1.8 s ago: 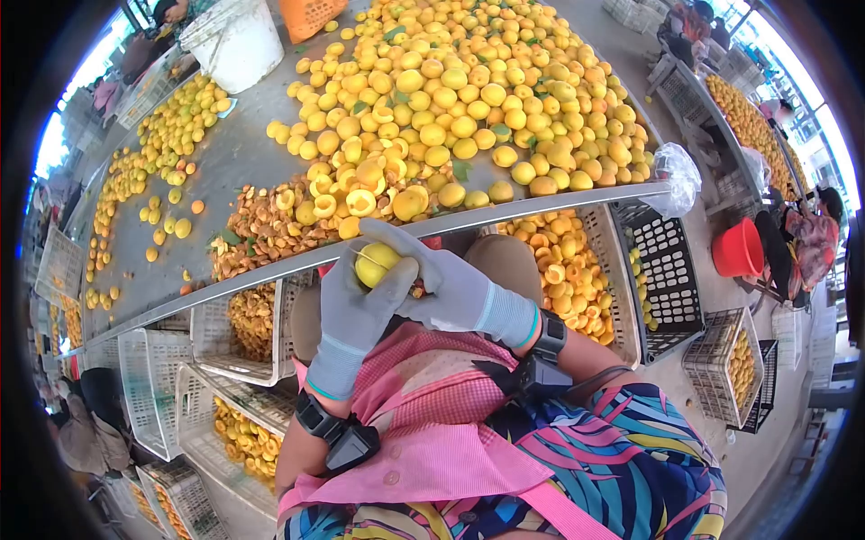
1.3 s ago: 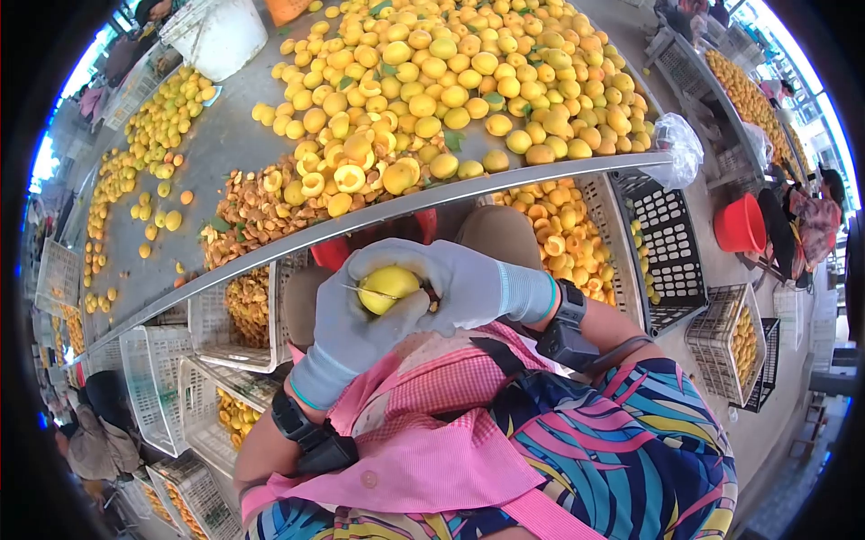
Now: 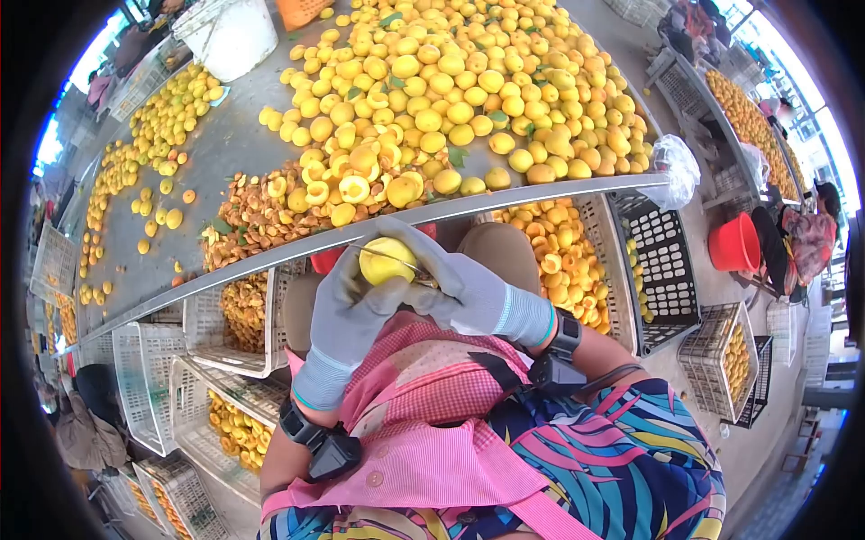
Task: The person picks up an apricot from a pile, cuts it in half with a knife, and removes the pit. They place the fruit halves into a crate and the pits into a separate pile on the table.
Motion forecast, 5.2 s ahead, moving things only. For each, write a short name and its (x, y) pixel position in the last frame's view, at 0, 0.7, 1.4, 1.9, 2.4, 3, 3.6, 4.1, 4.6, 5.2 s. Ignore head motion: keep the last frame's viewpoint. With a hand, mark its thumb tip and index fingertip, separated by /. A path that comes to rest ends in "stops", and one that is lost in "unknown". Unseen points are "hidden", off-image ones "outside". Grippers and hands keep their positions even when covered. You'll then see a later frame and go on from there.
yellow apricot: (387, 262) (382, 246) (383, 237) (386, 242) (360, 234) (326, 167) (341, 189) (340, 173) (326, 180) (328, 174)
red-handled curved knife: (423, 275) (417, 261) (420, 255) (422, 265) (395, 254) (345, 179) (348, 184) (363, 177) (353, 196) (410, 80)
left hand: (403, 279)/(397, 241) (397, 258)/(389, 230) (403, 254)/(380, 217) (406, 249)/(387, 224) (385, 232)/(378, 221) (341, 167)/(345, 160) (357, 194)/(360, 175) (346, 176)/(346, 168) (334, 187)/(332, 167) (315, 170)/(332, 157)
right hand: (408, 301)/(390, 222) (403, 283)/(387, 210) (403, 277)/(395, 203) (403, 278)/(400, 208) (370, 275)/(349, 195) (328, 198)/(315, 163) (342, 201)/(322, 169) (340, 189)/(342, 143) (328, 210)/(337, 163) (366, 83)/(383, 60)

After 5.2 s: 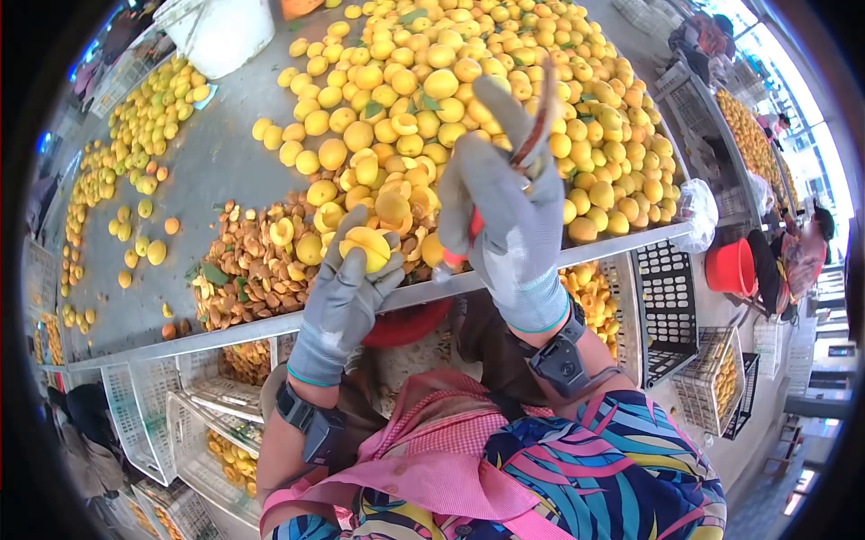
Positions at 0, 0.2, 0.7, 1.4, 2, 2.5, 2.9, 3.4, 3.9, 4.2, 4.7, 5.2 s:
yellow apricot: (365, 250) (381, 255) (385, 262) (409, 282) (411, 271) (422, 249) (417, 248) (418, 249) stops
red-handled curved knife: (518, 165) (539, 176) (490, 202) (514, 166) (469, 155) (455, 142) (435, 155) (395, 207) (462, 161) (472, 142) (415, 164) (377, 250)
left hand: (351, 248)/(366, 220) (368, 255)/(382, 221) (383, 264)/(397, 233) (386, 249)/(436, 254) (400, 234)/(433, 254) (411, 227)/(434, 225) (407, 219)/(425, 228) (422, 226)/(437, 221) (406, 221)/(431, 229) (389, 221)/(420, 229) (394, 227)/(414, 231) (396, 217)/(417, 222)
right hand: (459, 165)/(467, 111) (494, 137)/(513, 74) (418, 191)/(408, 124) (474, 155)/(445, 186) (431, 164)/(419, 180) (426, 147)/(421, 177) (412, 170)/(401, 172) (363, 228)/(375, 215) (416, 178)/(414, 190) (457, 136)/(438, 174) (387, 180)/(382, 184) (361, 271)/(370, 239)

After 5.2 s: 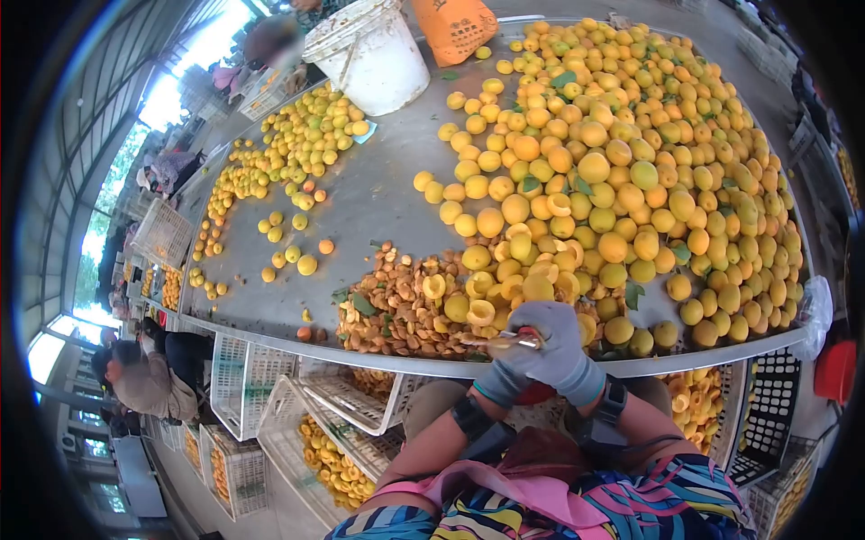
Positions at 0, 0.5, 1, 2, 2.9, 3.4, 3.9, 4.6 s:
yellow apricot: (548, 337) (552, 337) (555, 338) hidden (524, 302) (507, 331) (501, 319) (481, 306)
red-handled curved knife: (515, 339) (553, 312) (617, 259) (522, 344) (559, 284) (534, 310) (537, 307) (553, 301)
left hand: (538, 302)/(556, 308) (546, 304)/(568, 310) (558, 327)/(560, 322) (546, 316)/(553, 308) (547, 321)/(520, 271) (534, 348)/(511, 297) (515, 320)/(510, 298) (516, 306)/(523, 287)
right hand: (497, 353)/(511, 329) (523, 320)/(532, 303) (606, 248)/(588, 283) (502, 350)/(512, 328) (542, 288)/(533, 299) (518, 312)/(510, 341) (521, 307)/(511, 331) (531, 304)/(527, 306)

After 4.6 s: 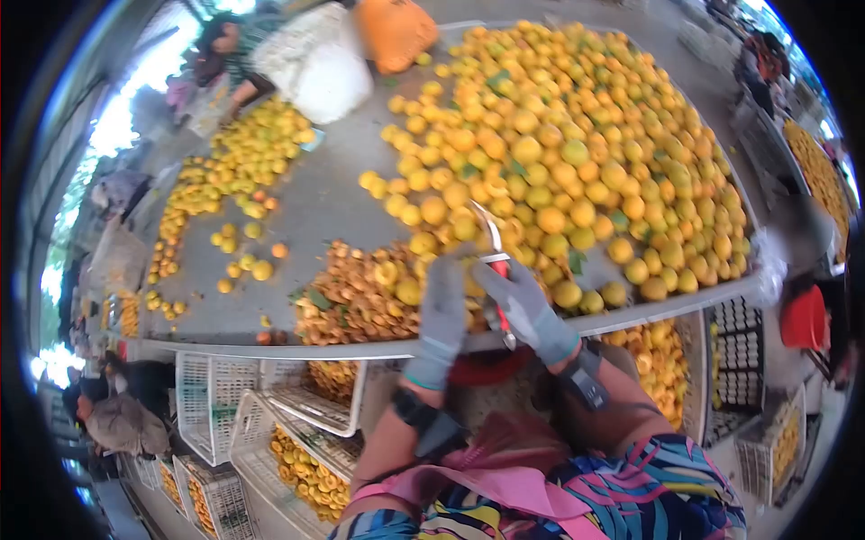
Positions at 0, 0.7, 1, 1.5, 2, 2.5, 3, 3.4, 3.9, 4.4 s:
yellow apricot: (432, 273) (415, 267) (421, 267) (433, 272) (431, 273) (436, 271) (430, 269) (433, 272) (436, 278) (436, 284)
red-handled curved knife: (497, 262) (453, 285) (454, 290) (458, 288) (455, 289) (458, 285) (460, 287) (462, 287) (463, 289) (465, 302)
left hand: (464, 270)/(469, 253) (399, 269)/(417, 247) (405, 269)/(427, 247) (417, 269)/(431, 247) (444, 279)/(429, 251) (438, 274)/(433, 256) (429, 271)/(427, 247) (432, 274)/(434, 252) (443, 280)/(432, 254) (453, 284)/(443, 274)
right hand: (478, 266)/(474, 271) (455, 308)/(461, 258) (452, 313)/(460, 260) (454, 310)/(461, 255) (454, 312)/(456, 257) (455, 309)/(460, 254) (457, 310)/(457, 255) (455, 306)/(456, 254) (459, 309)/(460, 257) (455, 316)/(452, 260)

